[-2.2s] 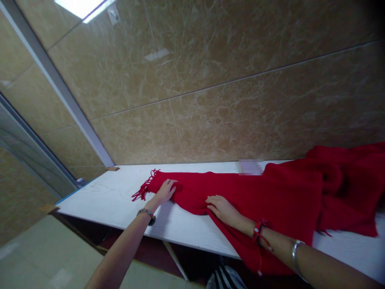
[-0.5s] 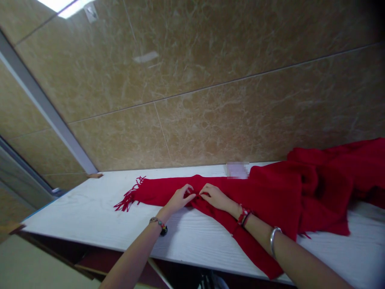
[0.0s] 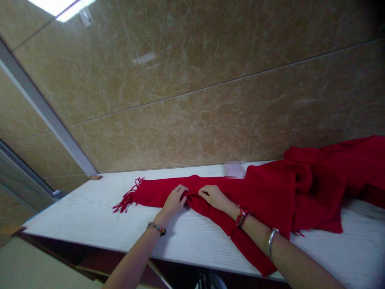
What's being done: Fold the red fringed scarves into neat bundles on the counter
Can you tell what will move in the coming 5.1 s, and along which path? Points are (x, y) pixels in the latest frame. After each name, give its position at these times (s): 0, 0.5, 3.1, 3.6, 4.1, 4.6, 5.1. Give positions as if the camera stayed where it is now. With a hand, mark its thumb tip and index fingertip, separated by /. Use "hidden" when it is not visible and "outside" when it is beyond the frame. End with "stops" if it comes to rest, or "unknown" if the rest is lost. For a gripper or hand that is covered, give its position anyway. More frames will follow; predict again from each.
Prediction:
red fringed scarf: (268, 201) (261, 201) (157, 198) (182, 191) (169, 190) (172, 186) (176, 196)
left hand: (185, 196)/(190, 192) (125, 199)/(133, 188) (190, 208)/(195, 186) unknown
right hand: (198, 193)/(198, 199) (191, 203)/(190, 208) (233, 185)/(226, 185) (266, 161)/(262, 159) unknown

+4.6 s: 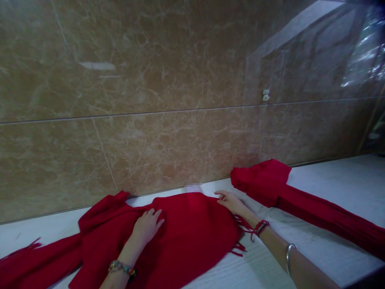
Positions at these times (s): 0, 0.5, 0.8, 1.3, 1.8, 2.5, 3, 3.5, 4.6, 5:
red fringed scarf: (114, 237) (114, 261) (114, 260) (114, 262) (116, 259) (117, 263) (118, 260) (117, 262) (116, 265) (122, 247)
left hand: (160, 218)/(160, 211) (185, 223)/(189, 218) (190, 225)/(191, 227) (190, 231)/(193, 231) (179, 217)/(180, 222) (192, 227)/(192, 232) (186, 222)/(189, 222) (183, 220)/(185, 221) (187, 226)/(191, 226) (178, 224)/(178, 223)
right hand: (219, 202)/(214, 194) (221, 215)/(218, 210) (220, 204)/(220, 200) (201, 233)/(194, 224) (204, 222)/(202, 222) (207, 215)/(203, 203) (209, 213)/(206, 210) (212, 206)/(210, 209) (196, 231)/(191, 221) (221, 192)/(221, 195)

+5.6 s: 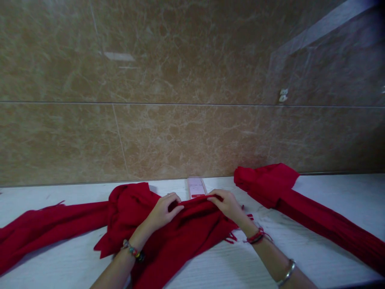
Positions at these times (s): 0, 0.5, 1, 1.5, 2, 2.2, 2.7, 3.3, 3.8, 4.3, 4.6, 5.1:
red fringed scarf: (132, 215) (133, 215) (154, 231) (166, 232) (176, 222) (178, 234) (178, 221) (179, 226) (180, 227) (178, 219) (177, 227) (173, 223)
left hand: (183, 206)/(180, 208) (180, 203)/(179, 206) (176, 201)/(177, 204) (184, 201)/(186, 189) (185, 195)/(187, 198) (191, 201)/(195, 203) (182, 196)/(182, 199) (182, 199)/(185, 198) (186, 204)/(187, 203) (179, 197)/(178, 195) (185, 199)/(184, 202) (177, 195)/(176, 200)
right hand: (207, 197)/(206, 200) (212, 192)/(211, 181) (216, 190)/(213, 191) (224, 185)/(221, 184) (227, 184)/(226, 179) (205, 202)/(200, 191) (229, 179)/(229, 181) (213, 192)/(212, 193) (205, 200)/(202, 185) (229, 181)/(228, 182) (201, 200)/(198, 187) (200, 193)/(198, 188)

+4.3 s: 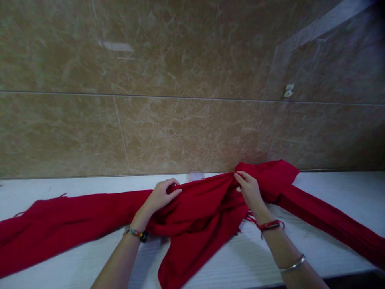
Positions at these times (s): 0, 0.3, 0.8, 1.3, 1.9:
left hand: (181, 191)/(180, 190) (188, 193)/(187, 196) (180, 189)/(179, 194) (178, 189)/(177, 192) (182, 192)/(182, 195)
right hand: (232, 176)/(230, 177) (204, 194)/(201, 182) (202, 188)/(200, 183) (218, 175)/(216, 177) (205, 184)/(203, 188)

